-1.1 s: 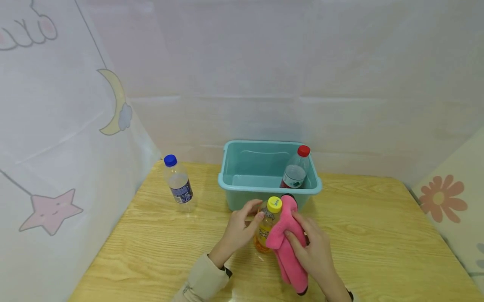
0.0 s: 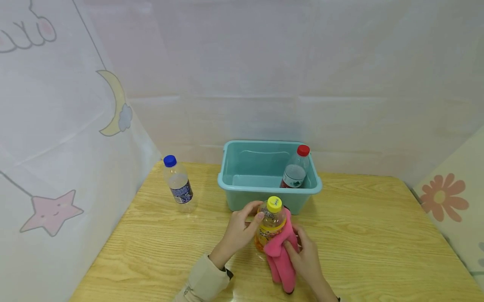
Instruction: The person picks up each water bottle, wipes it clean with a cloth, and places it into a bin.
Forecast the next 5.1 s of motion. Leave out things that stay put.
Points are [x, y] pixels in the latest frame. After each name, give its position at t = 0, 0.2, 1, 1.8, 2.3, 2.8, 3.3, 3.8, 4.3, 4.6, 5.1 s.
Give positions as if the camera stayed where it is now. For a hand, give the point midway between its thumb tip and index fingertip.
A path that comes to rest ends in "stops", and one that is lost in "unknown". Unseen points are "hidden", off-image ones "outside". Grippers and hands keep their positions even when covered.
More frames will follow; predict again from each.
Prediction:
pink cloth with black trim: [282, 252] [282, 259] [303, 252] [333, 255] [322, 259] stops
right hand: [290, 234] [288, 235] [311, 235] [338, 239] [317, 247] [311, 250] [321, 234] [329, 204] [327, 189] [322, 185] [320, 185]

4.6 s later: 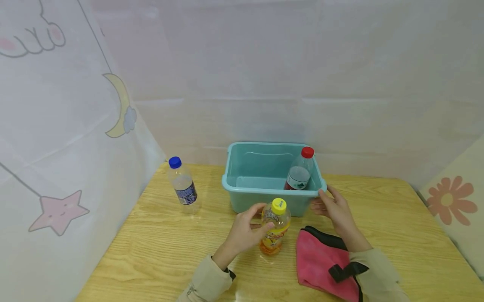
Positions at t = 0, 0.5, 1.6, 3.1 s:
yellow-capped bottle with yellow label: [275, 228] [275, 227] [272, 193] [275, 149]
left hand: [277, 216] [279, 218] [274, 184] [281, 136]

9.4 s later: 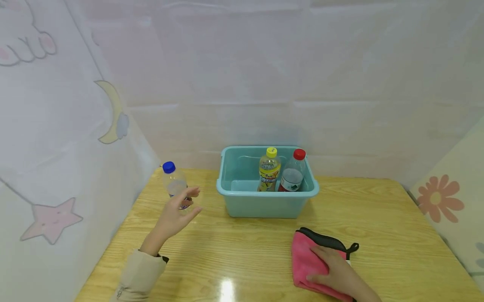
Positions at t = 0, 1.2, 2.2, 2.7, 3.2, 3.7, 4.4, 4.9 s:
pink cloth with black trim: [320, 263] [319, 261] [319, 259] [325, 257] [328, 254] [328, 251] [326, 242] [320, 234]
blue-capped clear bottle: [178, 191] [178, 191] [184, 192] [190, 198] [196, 203] [209, 209] [234, 216] [256, 223]
left hand: [205, 200] [172, 176] [184, 180] [191, 186] [199, 192] [214, 199] [243, 208] [264, 213]
right hand: [314, 263] [311, 269] [321, 256] [327, 249] [330, 247] [330, 244] [330, 233] [326, 222]

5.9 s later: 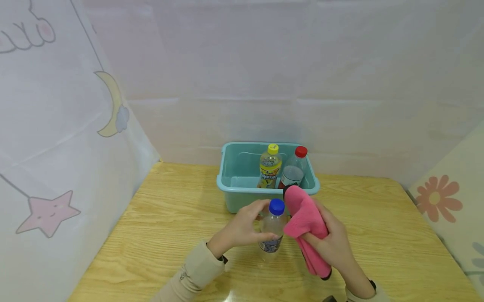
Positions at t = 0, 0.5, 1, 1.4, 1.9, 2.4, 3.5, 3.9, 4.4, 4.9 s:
pink cloth with black trim: [307, 230] [301, 236] [298, 239] [296, 242] [293, 251] [292, 262] [295, 259] [300, 244] [300, 237] [299, 242]
right hand: [309, 216] [298, 220] [295, 223] [294, 225] [291, 236] [290, 242] [293, 240] [303, 231] [302, 224] [300, 225]

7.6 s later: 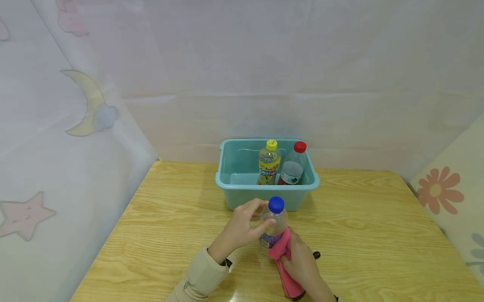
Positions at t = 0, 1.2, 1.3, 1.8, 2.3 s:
pink cloth with black trim: [287, 263] [295, 254] [296, 253] [303, 246] [300, 242]
right hand: [289, 243] [297, 239] [298, 237] [306, 229] [301, 224]

